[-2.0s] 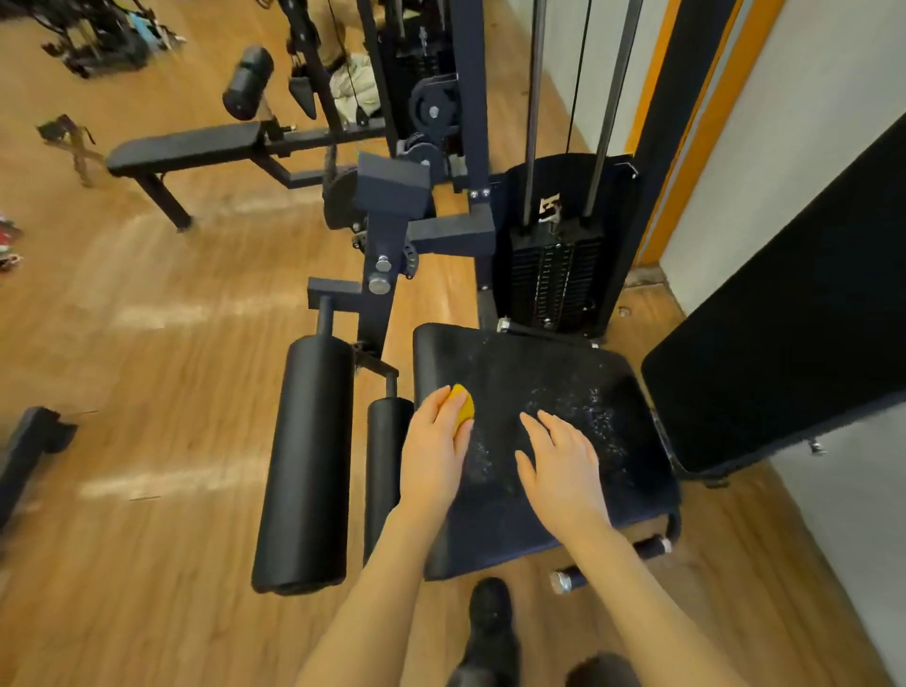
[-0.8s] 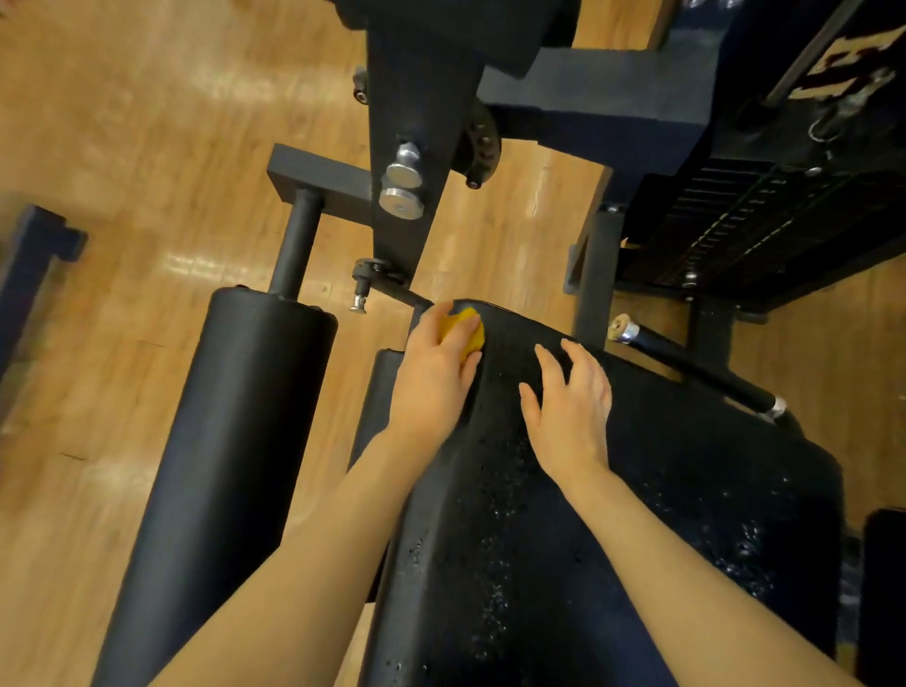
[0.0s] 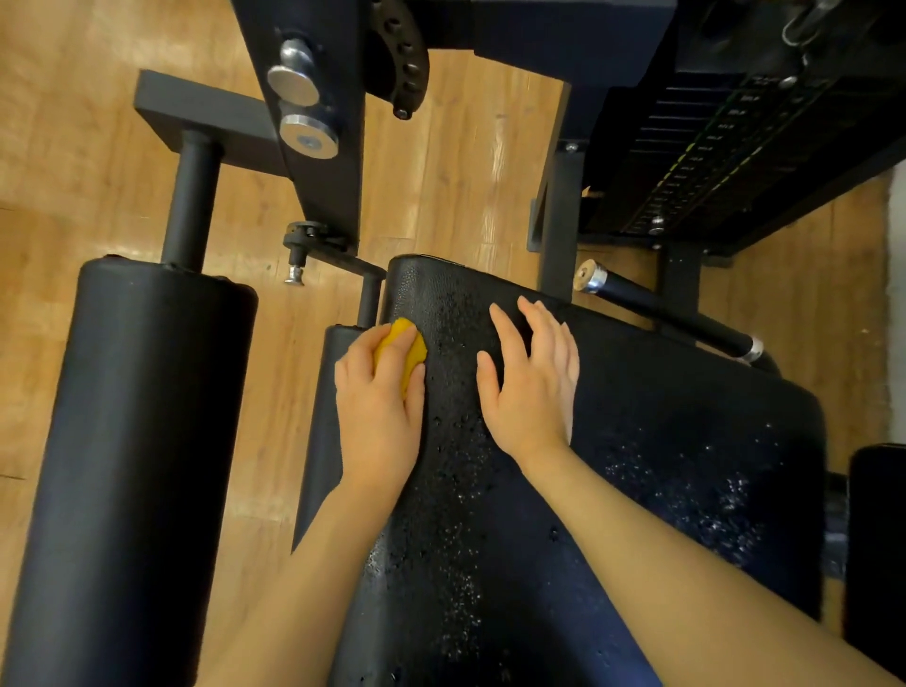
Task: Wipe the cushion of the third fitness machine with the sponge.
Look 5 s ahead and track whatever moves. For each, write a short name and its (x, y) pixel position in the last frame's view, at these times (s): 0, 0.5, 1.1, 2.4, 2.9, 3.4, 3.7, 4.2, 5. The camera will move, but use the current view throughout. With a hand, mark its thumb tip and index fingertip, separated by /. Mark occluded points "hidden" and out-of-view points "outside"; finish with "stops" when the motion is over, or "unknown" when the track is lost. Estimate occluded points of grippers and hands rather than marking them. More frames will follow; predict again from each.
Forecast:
yellow sponge: (402, 353) (409, 297) (415, 270) (409, 380) (411, 356) (420, 334) (416, 359) (450, 314) (450, 284)
left hand: (415, 364)/(406, 328) (419, 313)/(412, 278) (422, 283)/(417, 255) (430, 395)/(433, 354) (433, 373)/(431, 332) (445, 338)/(449, 300) (441, 372)/(435, 343) (460, 333)/(456, 293) (458, 299)/(452, 262)
right hand: (491, 347)/(502, 306) (491, 348)/(501, 306) (492, 348)/(503, 305) (492, 347)/(502, 305) (492, 348)/(503, 306) (492, 348)/(503, 306) (492, 348)/(501, 307) (523, 376)/(531, 334) (524, 375)/(531, 333)

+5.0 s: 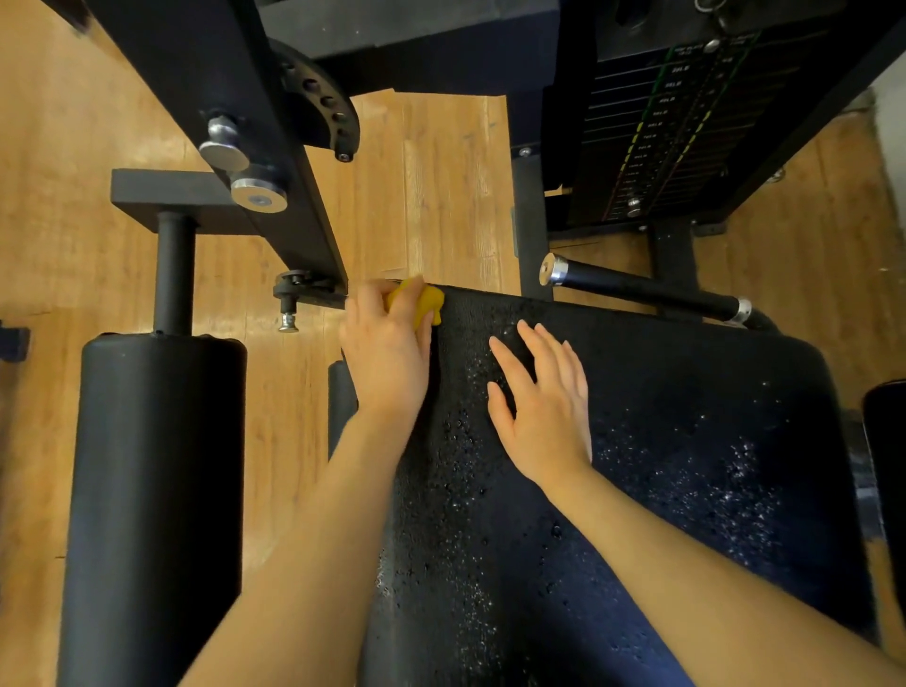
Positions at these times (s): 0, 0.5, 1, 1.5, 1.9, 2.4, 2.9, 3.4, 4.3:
yellow sponge: (413, 303) (426, 400) (424, 360) (439, 337) (440, 421) (445, 305) (446, 383) (460, 377) (480, 402)
left hand: (424, 315)/(412, 282) (440, 412)/(426, 376) (448, 367)/(437, 334) (462, 341)/(456, 305) (468, 429)/(458, 392) (469, 308)/(462, 278) (474, 388)/(466, 352) (488, 386)/(481, 354) (506, 414)/(503, 374)
right hand: (499, 377)/(501, 335) (500, 378)/(502, 336) (500, 379)/(500, 337) (529, 385)/(533, 339) (529, 385)/(533, 339) (528, 386)/(532, 340) (530, 385)/(532, 338) (531, 386)/(533, 339) (560, 387)/(577, 342)

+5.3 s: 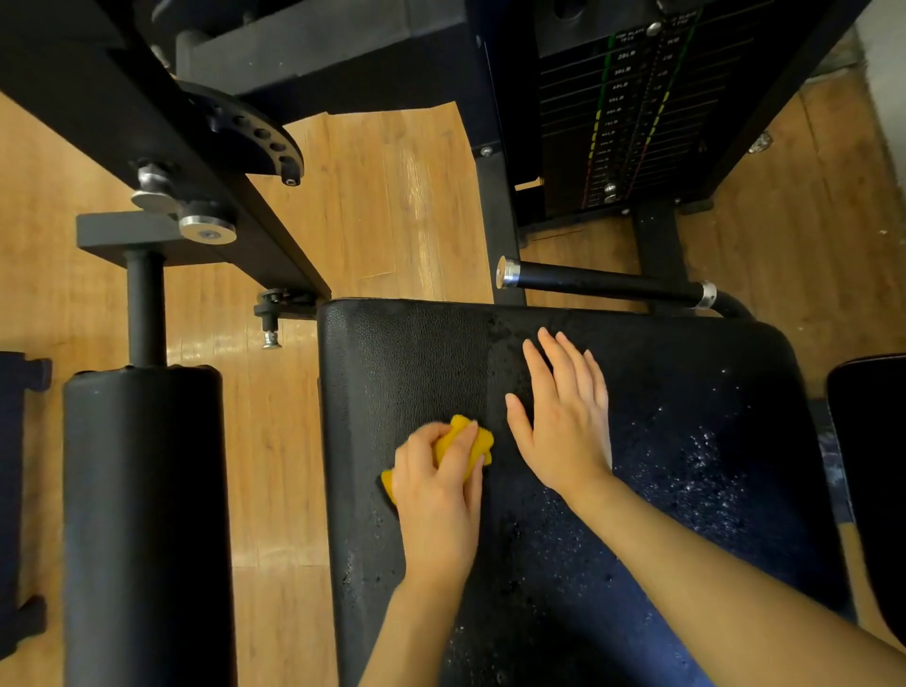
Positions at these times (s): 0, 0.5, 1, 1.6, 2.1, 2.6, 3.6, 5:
yellow sponge: (447, 452) (445, 420) (440, 412) (441, 531) (434, 568) (431, 494) (390, 615) (365, 598)
left hand: (479, 457)/(471, 423) (472, 430)/(468, 399) (464, 416)/(461, 388) (469, 541)/(464, 508) (465, 583)/(464, 556) (460, 506)/(459, 477) (418, 633)/(414, 597) (378, 611)/(374, 568)
right hand: (516, 388)/(533, 342) (515, 390)/(534, 342) (515, 389)/(534, 342) (521, 528)/(534, 481) stops

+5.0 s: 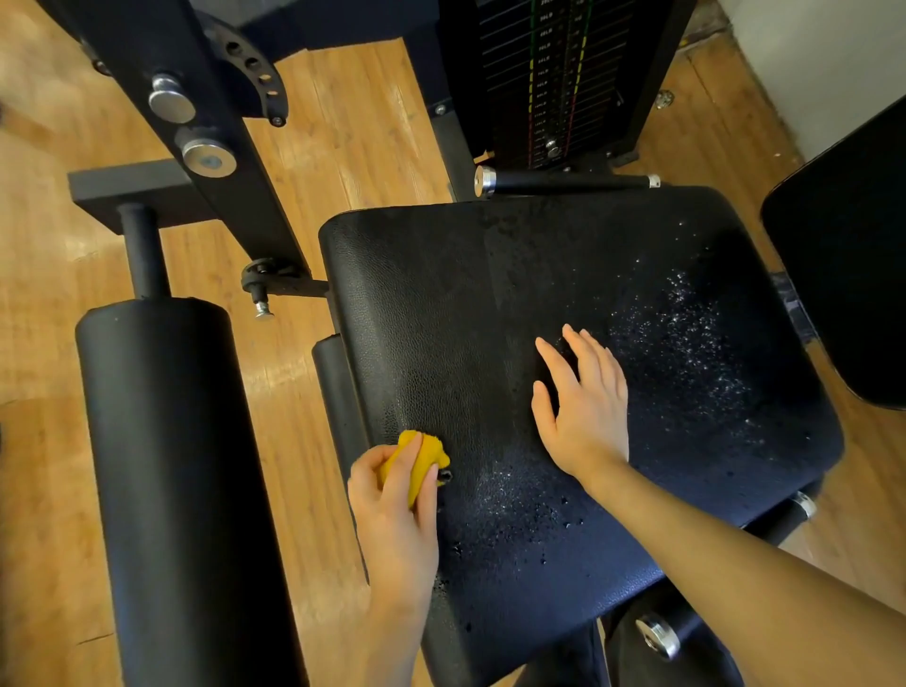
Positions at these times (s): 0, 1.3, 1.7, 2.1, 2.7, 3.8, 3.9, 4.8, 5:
yellow sponge: (415, 463) (383, 417) (374, 407) (378, 433) (364, 412) (382, 462) (390, 477) (421, 509) (445, 588)
left hand: (430, 469)/(417, 438) (393, 418)/(376, 391) (376, 405)/(360, 378) (375, 439)/(361, 410) (364, 414)/(354, 390) (402, 467)/(379, 445) (407, 484)/(387, 461) (436, 518)/(416, 489) (464, 594)/(440, 560)
right hand: (543, 380)/(546, 342) (544, 380)/(547, 342) (544, 378)/(546, 341) (544, 379)/(546, 341) (544, 380)/(547, 342) (544, 380)/(546, 340) (546, 386)/(547, 342) (567, 424)/(560, 379) (566, 424)/(559, 379)

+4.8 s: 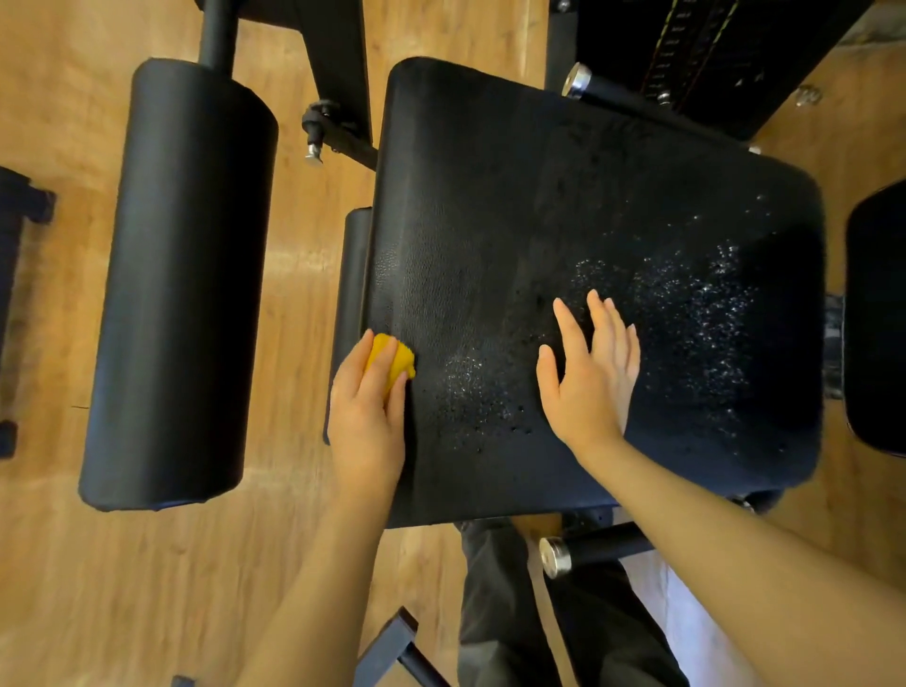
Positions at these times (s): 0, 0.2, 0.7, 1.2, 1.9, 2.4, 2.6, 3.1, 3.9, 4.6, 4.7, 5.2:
yellow sponge: (388, 363) (383, 436) (394, 368) (411, 349) (411, 414) (427, 375) (422, 417) (441, 363) (459, 389) (494, 280) (492, 287) (474, 436)
left hand: (398, 376)/(390, 346) (397, 447)/(388, 413) (416, 375)/(409, 341) (434, 354)/(433, 323) (428, 428)/(421, 395) (450, 391)/(450, 359) (446, 433)/(443, 401) (467, 376)/(468, 347) (483, 401)/(482, 370) (515, 290)/(518, 262) (513, 300)/(517, 271) (495, 454)/(501, 421)
right hand: (553, 343)/(565, 302) (553, 342)/(564, 301) (553, 343)/(565, 302) (553, 343)/(565, 302) (553, 343)/(565, 302) (553, 344)/(565, 303) (554, 344)/(566, 303) (554, 344)/(566, 303) (553, 345)/(565, 304) (553, 344)/(565, 303) (553, 345)/(566, 303) (555, 382)/(561, 337)

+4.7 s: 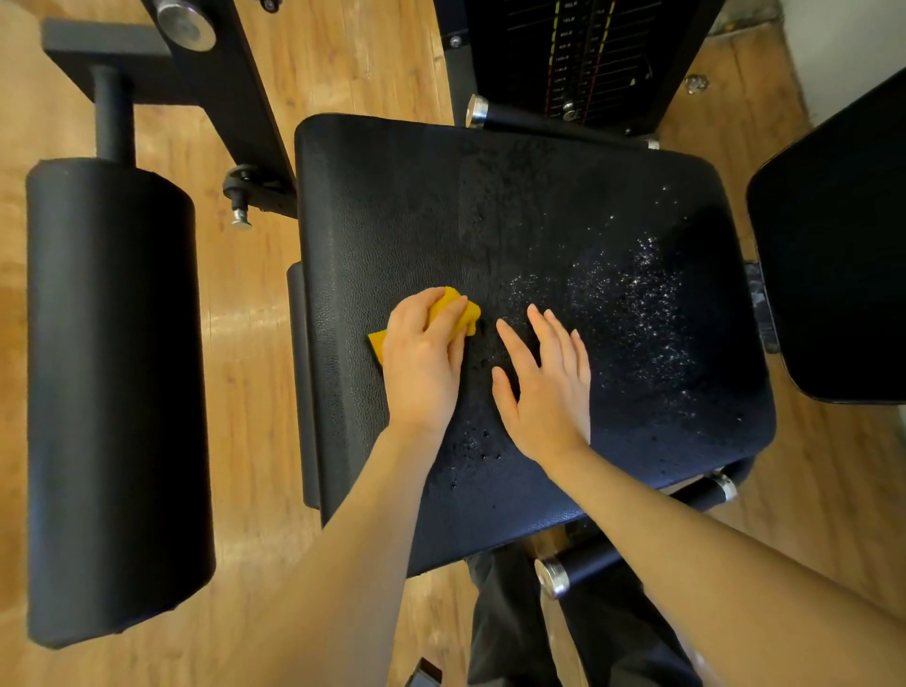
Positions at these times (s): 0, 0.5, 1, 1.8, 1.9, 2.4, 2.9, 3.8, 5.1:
yellow sponge: (433, 320) (445, 472) (428, 407) (433, 459) (435, 505) (412, 472) (400, 532) (332, 498) (353, 533)
left hand: (456, 329)/(454, 300) (470, 485)/(468, 451) (451, 416)/(450, 382) (458, 467)/(451, 432) (460, 518)/(453, 481) (436, 471)/(426, 440) (426, 533)/(413, 501) (343, 505)/(329, 480) (366, 538)/(344, 516)
right hand: (504, 364)/(509, 320) (513, 401)/(511, 355) (510, 462)/(513, 415) (513, 465)/(516, 413) (513, 466)/(516, 414) (512, 464)/(514, 413) (498, 470)/(495, 419) (459, 494)/(455, 442) (469, 466)/(463, 428)

